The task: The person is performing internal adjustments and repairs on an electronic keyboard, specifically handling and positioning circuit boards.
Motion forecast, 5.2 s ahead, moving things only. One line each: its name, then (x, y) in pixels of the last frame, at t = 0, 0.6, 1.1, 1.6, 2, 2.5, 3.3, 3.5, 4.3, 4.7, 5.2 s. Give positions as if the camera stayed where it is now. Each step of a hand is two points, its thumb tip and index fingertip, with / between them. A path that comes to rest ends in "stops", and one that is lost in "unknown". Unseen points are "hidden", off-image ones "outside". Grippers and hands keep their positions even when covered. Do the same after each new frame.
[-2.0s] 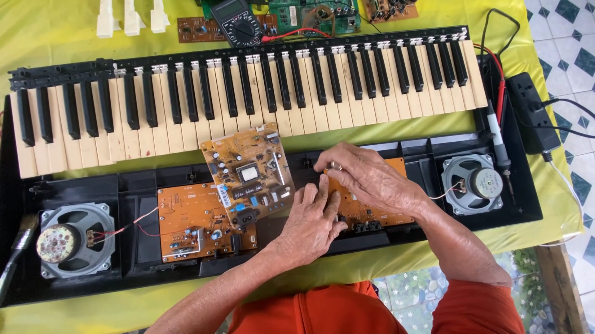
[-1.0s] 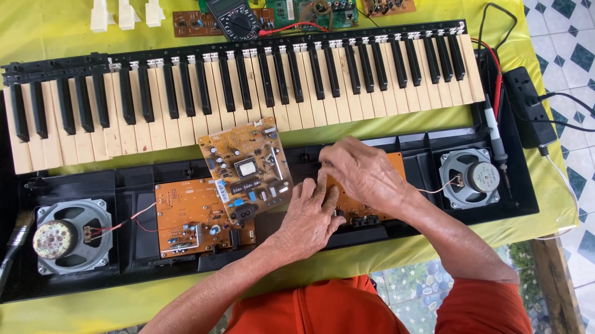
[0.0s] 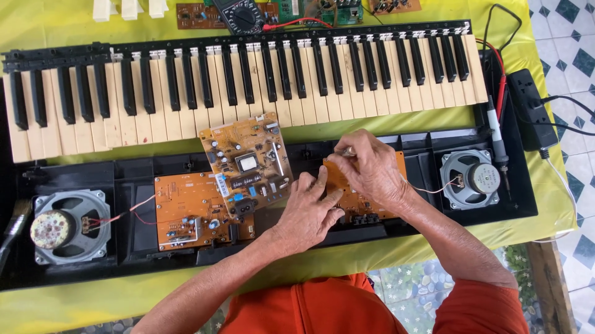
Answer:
left hand: (344, 212)/(341, 192) (339, 209)/(338, 205) (340, 213)/(340, 210) (340, 226)/(347, 209) (353, 238)/(357, 219) (356, 242)/(359, 220) (351, 233)/(356, 218) (352, 232)/(356, 217) (315, 169)/(320, 159) (317, 169)/(321, 162) (347, 216)/(344, 188)
right hand: (334, 154)/(341, 145) (356, 148)/(351, 146) (328, 157)/(330, 157) stops

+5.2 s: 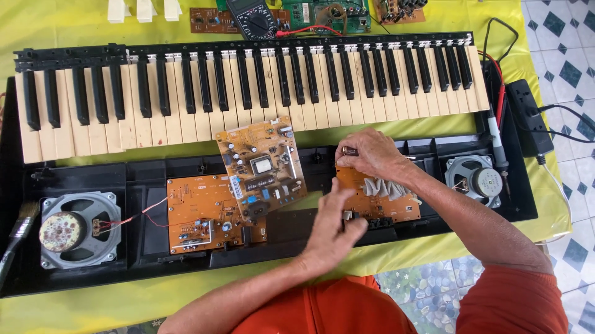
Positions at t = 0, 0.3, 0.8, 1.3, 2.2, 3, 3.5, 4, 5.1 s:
small screwdriver: (349, 151) (347, 149) (343, 150) (337, 154) (336, 158) (337, 158) (342, 163) (348, 158) (347, 151)
left hand: (366, 218)/(358, 191) (376, 238)/(370, 204) (371, 238)/(366, 213) (368, 235)/(366, 215) (364, 234)/(364, 214) (364, 231)/(363, 213) (364, 228)/(364, 213) (370, 235)/(368, 217) (376, 238)/(374, 215)

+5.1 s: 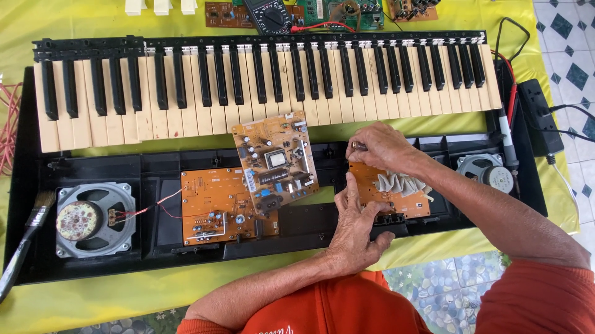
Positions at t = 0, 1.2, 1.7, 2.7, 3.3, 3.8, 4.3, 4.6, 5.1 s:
small screwdriver: (359, 147) (357, 149) (353, 156) (353, 141) (353, 146) (364, 138) (367, 152) (370, 152) (372, 139)
left hand: (389, 233)/(387, 210) (387, 233)/(382, 210) (383, 229)/(379, 207) (389, 224)/(387, 202) (356, 218)/(340, 180) (347, 212)/(340, 182) (338, 210)/(341, 180) (341, 215)/(338, 183) (344, 210)/(343, 182)
right hand: (351, 159)/(350, 158) (349, 159)/(351, 156) (351, 160)/(350, 155) (354, 155)/(361, 150) (357, 156)/(356, 146) (359, 155)/(361, 152) (358, 160)/(359, 155) (358, 157)/(356, 151) (361, 156)/(363, 153)

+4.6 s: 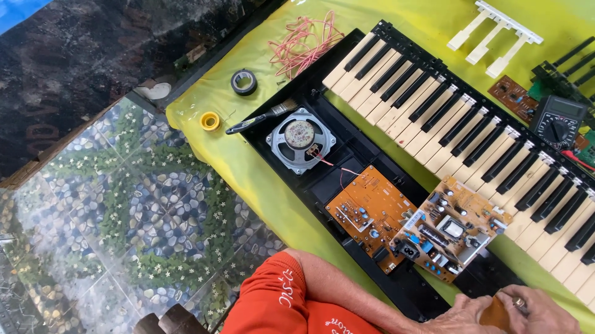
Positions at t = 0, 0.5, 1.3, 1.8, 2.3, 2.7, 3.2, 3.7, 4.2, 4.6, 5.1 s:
small screwdriver: (520, 304) (531, 296) (522, 294) (528, 302) (528, 295) (531, 296) (528, 296) (523, 288) (526, 286) (515, 292) (506, 296)
left hand: (501, 333)/(490, 299) (497, 330)/(491, 302) outside outside outside outside outside outside outside outside outside

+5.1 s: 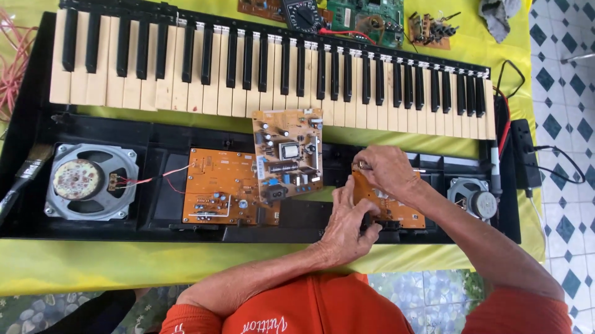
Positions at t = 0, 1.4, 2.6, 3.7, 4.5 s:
left hand: (377, 228)/(374, 214) (374, 231)/(377, 217) (367, 232)/(376, 215) stops

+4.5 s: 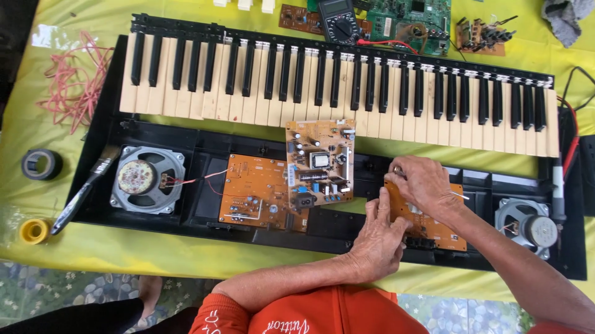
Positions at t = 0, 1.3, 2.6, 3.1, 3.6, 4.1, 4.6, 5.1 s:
small screwdriver: (398, 171) (405, 169) (410, 171) (403, 171) (403, 176) (406, 174) (406, 173) (395, 172)
left hand: (392, 247)/(402, 229) (395, 229)/(383, 192) unknown
right hand: (385, 176)/(394, 173) (392, 176)/(399, 174) (425, 178)/(419, 170) (392, 233)/(393, 202) (398, 184)/(392, 176) (397, 181)/(397, 174) (401, 177)/(401, 173) (394, 174)/(399, 173)

